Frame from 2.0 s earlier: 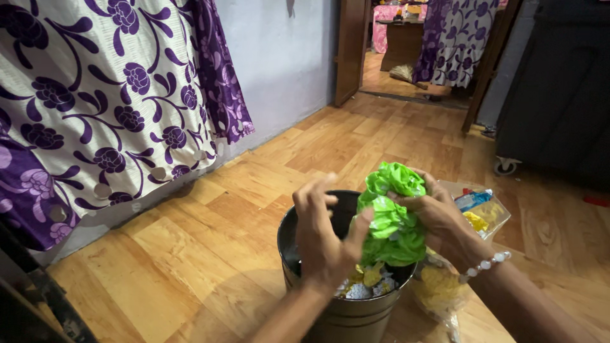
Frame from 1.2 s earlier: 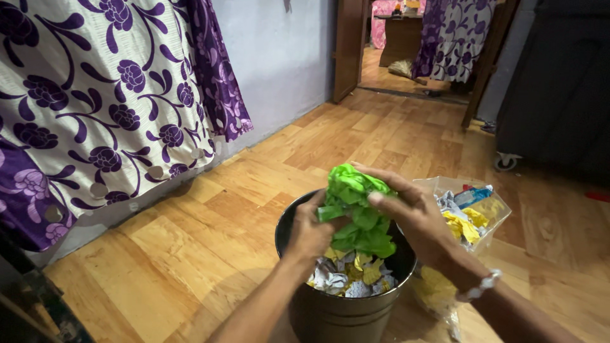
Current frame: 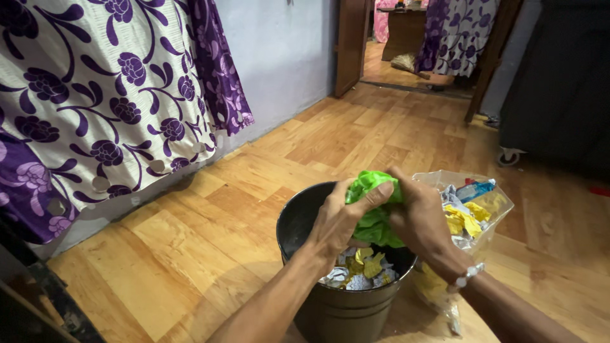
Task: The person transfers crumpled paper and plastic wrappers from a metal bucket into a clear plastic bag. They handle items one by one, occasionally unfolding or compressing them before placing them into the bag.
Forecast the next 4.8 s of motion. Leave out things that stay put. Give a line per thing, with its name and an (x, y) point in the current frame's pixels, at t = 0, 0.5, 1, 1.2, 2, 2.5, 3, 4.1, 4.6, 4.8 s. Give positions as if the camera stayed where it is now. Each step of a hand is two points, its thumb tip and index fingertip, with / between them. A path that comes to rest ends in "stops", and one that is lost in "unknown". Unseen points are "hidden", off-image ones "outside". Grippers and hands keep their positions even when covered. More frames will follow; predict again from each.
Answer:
green plastic wrapper: (376, 208) (369, 205) (385, 211) (384, 213) (358, 199) (383, 198) (396, 198) (388, 190) (403, 193) (419, 194)
left hand: (384, 192)/(368, 179) (369, 202)/(355, 172) (363, 204)/(384, 182) (377, 232)/(363, 174) (377, 190)/(343, 166) (399, 204)/(375, 180) (382, 181)/(359, 181) (356, 176)/(381, 179) (371, 180)/(394, 181) (429, 210)/(416, 186)
right hand: (387, 206)/(382, 175) (375, 228)/(364, 196) (396, 180)/(371, 193) (384, 207)/(378, 209) (390, 189)/(374, 199) (379, 177)/(371, 180) (386, 173)/(397, 173) (360, 181)/(389, 156) (386, 164)/(391, 135) (415, 145)/(412, 149)

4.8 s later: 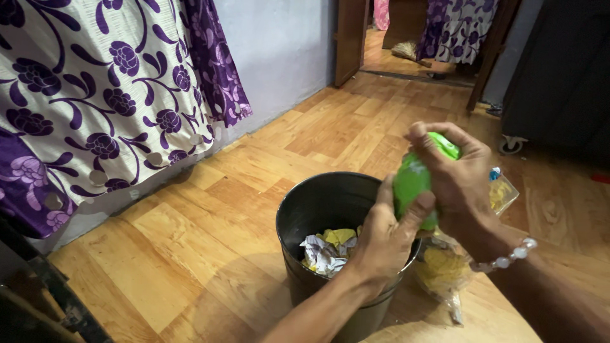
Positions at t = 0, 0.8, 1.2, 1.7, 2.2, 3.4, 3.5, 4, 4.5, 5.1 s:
green plastic wrapper: (419, 179) (450, 169) (467, 175) (466, 200) (458, 231) (445, 211) stops
left hand: (429, 196)/(417, 173) (444, 188)/(437, 161) (439, 194)/(445, 162) (453, 202)/(463, 196) (454, 220)/(450, 220) (379, 208)/(377, 206) (364, 219)/(364, 213) (341, 259)/(345, 232) (354, 260)/(370, 223) (358, 259)/(365, 236)
right hand: (416, 130)/(412, 134) (471, 128)/(452, 133) (495, 178)/(491, 165) (467, 204)/(464, 183) (466, 218)/(455, 194) (393, 208)/(380, 195) (382, 215)/(364, 202) (363, 221)/(355, 209) (365, 208)/(360, 197) (362, 217)/(358, 202)

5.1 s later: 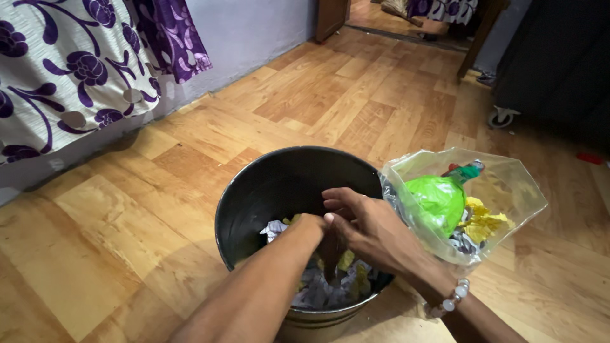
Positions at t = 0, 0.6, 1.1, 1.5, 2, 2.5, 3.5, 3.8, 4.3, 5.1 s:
yellow printed wrapper: hidden (325, 202) (345, 195) (467, 155) (474, 231) stops
large bunch of white and yellow crumpled paper: hidden hidden hidden hidden hidden hidden (335, 261) (341, 266) (325, 237) (310, 216)
left hand: (326, 256)/(337, 226) (320, 237)/(334, 230) (315, 205)/(334, 205) (436, 177)/(444, 163) (439, 180)/(436, 168) (325, 226)/(320, 208) (316, 288)/(337, 251) (321, 290)/(338, 263) (314, 238)/(325, 214) (309, 228)/(298, 197)
right hand: (332, 216)/(327, 193) (331, 208)/(331, 185) (352, 193)/(349, 180) (493, 138)/(494, 124) (468, 177)/(466, 154) (345, 221)/(330, 204) (345, 215)/(330, 191) (341, 215)/(330, 197) (328, 218)/(335, 184) (315, 247)/(316, 193)

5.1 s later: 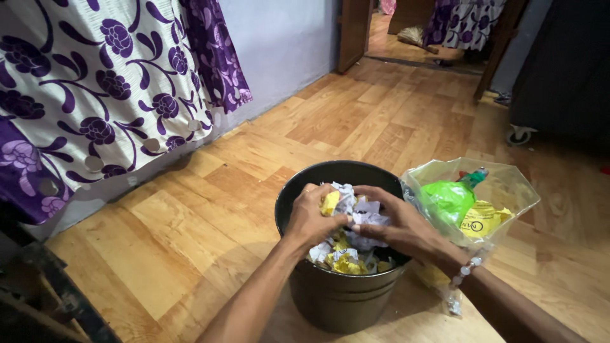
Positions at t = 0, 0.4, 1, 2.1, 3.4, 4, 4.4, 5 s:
large bunch of white and yellow crumpled paper: (349, 210) (386, 172) (485, 164) (479, 185) (452, 199) (448, 211) (445, 204) (466, 206)
left hand: (348, 219)/(338, 196) (377, 179)/(362, 153) (486, 171)/(471, 150) (494, 167)/(471, 148) (459, 233)/(457, 224) (455, 231)/(451, 228) (461, 221)/(458, 219) (436, 185)/(448, 179)
right hand: (355, 230)/(352, 192) (393, 187)/(381, 155) (488, 172)/(493, 148) (482, 189)/(475, 154) (470, 227)/(462, 212) (460, 245)/(464, 235) (461, 233)/(466, 222) (457, 198)/(445, 174)

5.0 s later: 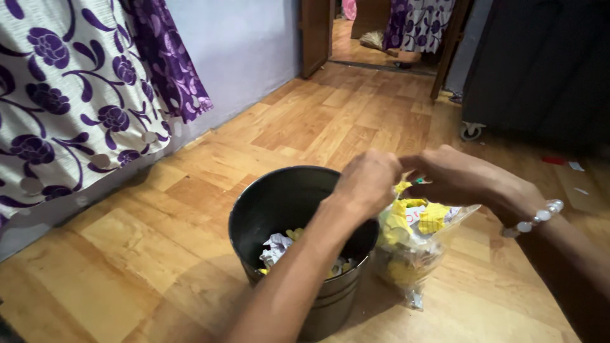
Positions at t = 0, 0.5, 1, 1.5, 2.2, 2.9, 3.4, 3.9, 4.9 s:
yellow and white crumpled paper wad: hidden hidden hidden hidden (326, 265) (323, 260) (311, 236) (306, 209) (390, 160)
left hand: (384, 185)/(396, 178) (310, 231)/(313, 219) (299, 277)/(309, 243) (303, 298)/(335, 275) (296, 286)/(318, 269) (296, 298)/(310, 284) (310, 250)/(313, 231) (304, 204)/(298, 194) (384, 151)/(381, 143)
right hand: (403, 196)/(393, 174) (330, 226)/(319, 209) (328, 239)/(312, 227) (334, 232)/(316, 214) (322, 240)/(312, 218) (319, 244)/(315, 221) (320, 235)/(314, 203) (320, 216)/(320, 203) (404, 161)/(403, 140)

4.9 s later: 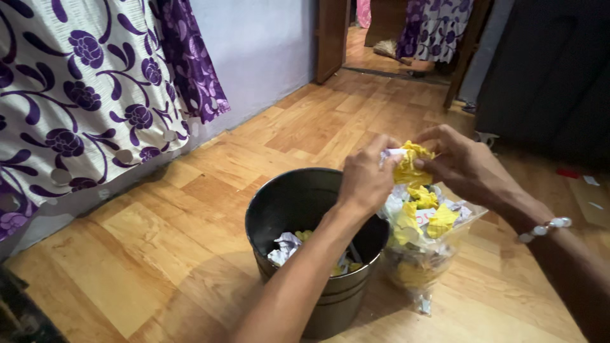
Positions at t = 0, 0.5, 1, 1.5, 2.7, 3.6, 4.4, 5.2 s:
yellow and white crumpled paper wad: (405, 163) (431, 202) stops
small bunch of mostly white crumpled paper: hidden hidden hidden hidden (330, 267) (327, 202) (383, 136) (424, 145)
left hand: (400, 154)/(397, 146) (416, 159)/(413, 153) (421, 141)/(415, 138) (333, 227)/(329, 221) (340, 277)/(348, 272) (338, 208)/(330, 197) (396, 106)/(383, 112) (440, 141)/(417, 128)
right hand: (419, 164)/(419, 144) (442, 183)/(443, 158) (434, 179)/(432, 153) (346, 228)/(334, 209) (334, 252)/(320, 230) (324, 225)/(333, 181) (398, 171)/(395, 151) (449, 183)/(452, 166)

